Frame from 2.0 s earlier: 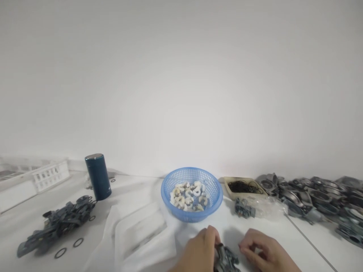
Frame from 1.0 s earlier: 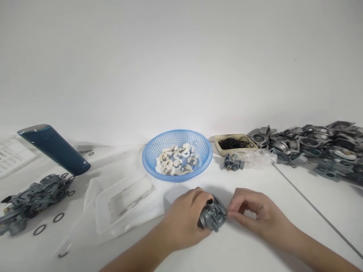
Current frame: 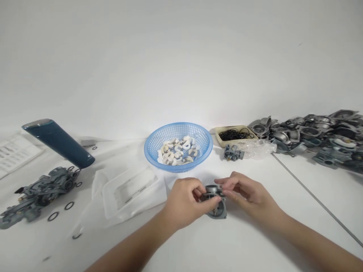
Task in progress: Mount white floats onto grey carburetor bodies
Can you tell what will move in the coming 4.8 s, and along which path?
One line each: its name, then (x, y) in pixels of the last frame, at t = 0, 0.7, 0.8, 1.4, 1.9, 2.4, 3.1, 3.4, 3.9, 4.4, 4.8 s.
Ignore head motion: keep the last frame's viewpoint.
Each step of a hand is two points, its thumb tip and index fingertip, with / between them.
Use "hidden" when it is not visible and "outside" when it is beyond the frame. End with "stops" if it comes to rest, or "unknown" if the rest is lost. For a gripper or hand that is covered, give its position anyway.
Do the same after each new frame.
grey carburetor body: (215, 202) (217, 201) (216, 203) (220, 208) (221, 208) (220, 207) (219, 203) (218, 203) (219, 205) stops
left hand: (218, 199)/(203, 200) (223, 206)/(214, 189) (227, 223)/(218, 190) (232, 235)/(225, 197) (233, 236)/(225, 200) (232, 234)/(225, 197) (231, 230)/(224, 196) (230, 230)/(222, 197) (230, 231)/(222, 196) (232, 232)/(224, 197) (232, 233)/(223, 197)
right hand: (224, 188)/(224, 192) (221, 187)/(224, 190) (223, 188)/(226, 190) (227, 198)/(234, 200) (229, 199)/(236, 202) (228, 202)/(235, 201) (230, 197)/(232, 202) (228, 195)/(233, 201) (231, 194)/(229, 188) (231, 197)/(235, 200) (231, 197)/(235, 202)

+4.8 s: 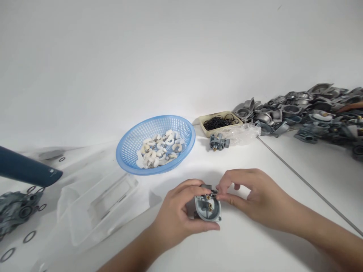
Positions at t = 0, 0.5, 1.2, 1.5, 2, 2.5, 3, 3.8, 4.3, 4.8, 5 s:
left hand: (221, 234)/(210, 195) (220, 228)/(207, 192) (222, 236)/(211, 195) (222, 239)/(215, 198) (216, 235)/(210, 196) (217, 237)/(212, 195) (211, 238)/(208, 194) (211, 239)/(208, 194) (213, 240)/(211, 193) stops
right hand: (217, 195)/(222, 199) (214, 190)/(219, 193) (219, 194)/(225, 192) (220, 198)/(227, 196) (219, 195)/(226, 192) (220, 197)/(228, 199) (221, 195)/(222, 200) (219, 197)/(224, 202) (217, 197)/(221, 201) (221, 190)/(222, 194) (221, 193)/(225, 197)

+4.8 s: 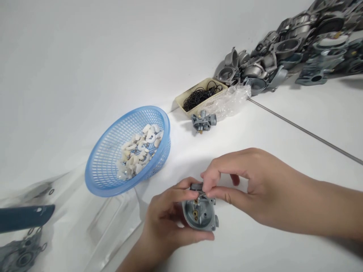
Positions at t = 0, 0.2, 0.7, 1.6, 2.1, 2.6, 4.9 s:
grey carburetor body: (199, 210) (200, 207) (201, 206) (200, 207) (199, 208) (200, 209) (195, 186)
left hand: (214, 249)/(198, 196) (214, 248)/(197, 194) (214, 250)/(197, 195) (207, 251)/(195, 196) (210, 254)/(196, 196) (215, 255)/(198, 197) (213, 194)/(198, 171)
right hand: (208, 188)/(209, 196) (211, 191)/(213, 198) (213, 189)/(215, 197) (213, 191)/(211, 198) (217, 193)/(218, 205) (217, 193)/(221, 207) (136, 138)/(145, 135)

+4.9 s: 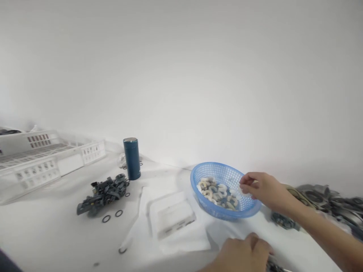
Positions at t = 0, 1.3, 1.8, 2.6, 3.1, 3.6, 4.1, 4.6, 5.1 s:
grey carburetor body: (275, 266) (303, 264) (303, 264) (303, 264) (303, 264) (297, 257) (297, 268) (295, 260) (292, 259)
white horseshoe-shaped float: hidden outside outside (281, 262) (280, 268) outside outside outside outside
left hand: outside/(267, 256) outside/(285, 259) outside/(287, 257) outside/(276, 253) outside/(275, 254) outside/(279, 263) outside/(275, 270) outside outside
right hand: (236, 185)/(239, 187) (304, 271)/(308, 271) outside/(302, 271) outside/(288, 257) outside/(284, 263) outside/(282, 268) outside/(275, 269) outside/(275, 266) outside/(276, 266)

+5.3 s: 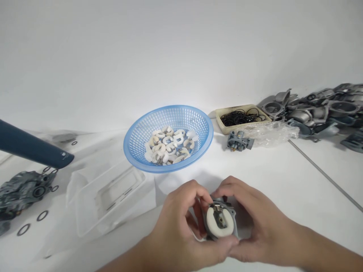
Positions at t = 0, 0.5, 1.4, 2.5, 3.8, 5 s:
grey carburetor body: (221, 221) (222, 222) (223, 220) (224, 216) (220, 208) (221, 205)
small metal hinge pin: hidden hidden (230, 210) (230, 208) (229, 200) (230, 204)
left hand: (235, 249)/(211, 210) (230, 245)/(216, 211) (237, 261)/(219, 210) (240, 262)/(213, 210) (220, 234)/(214, 206) (224, 229)/(216, 211)
right hand: (220, 250)/(215, 206) (221, 248)/(216, 206) (231, 217)/(235, 215) (233, 211)/(239, 216) (235, 213)/(238, 208) (228, 206)/(240, 215)

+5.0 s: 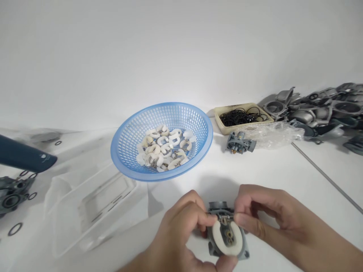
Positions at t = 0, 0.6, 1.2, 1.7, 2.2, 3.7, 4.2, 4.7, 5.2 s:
white horseshoe-shaped float: (227, 236) (228, 236) (229, 237) (229, 237) (231, 239) (231, 237) (230, 229) (230, 227) (231, 231)
left hand: (224, 246)/(217, 227) (221, 247)/(216, 231) (222, 250)/(219, 228) (218, 251)/(221, 225) (222, 252)/(227, 222) (218, 253)/(222, 228) (223, 245)/(222, 221) (230, 243)/(220, 222) (234, 251)/(218, 224)
right hand: (230, 221)/(243, 229) (238, 227)/(243, 229) (232, 218)/(226, 213) (233, 218)/(226, 219) (231, 219)/(226, 219) (231, 218)/(226, 218) (235, 215)/(225, 212) outside/(223, 217) (229, 260)/(220, 216)

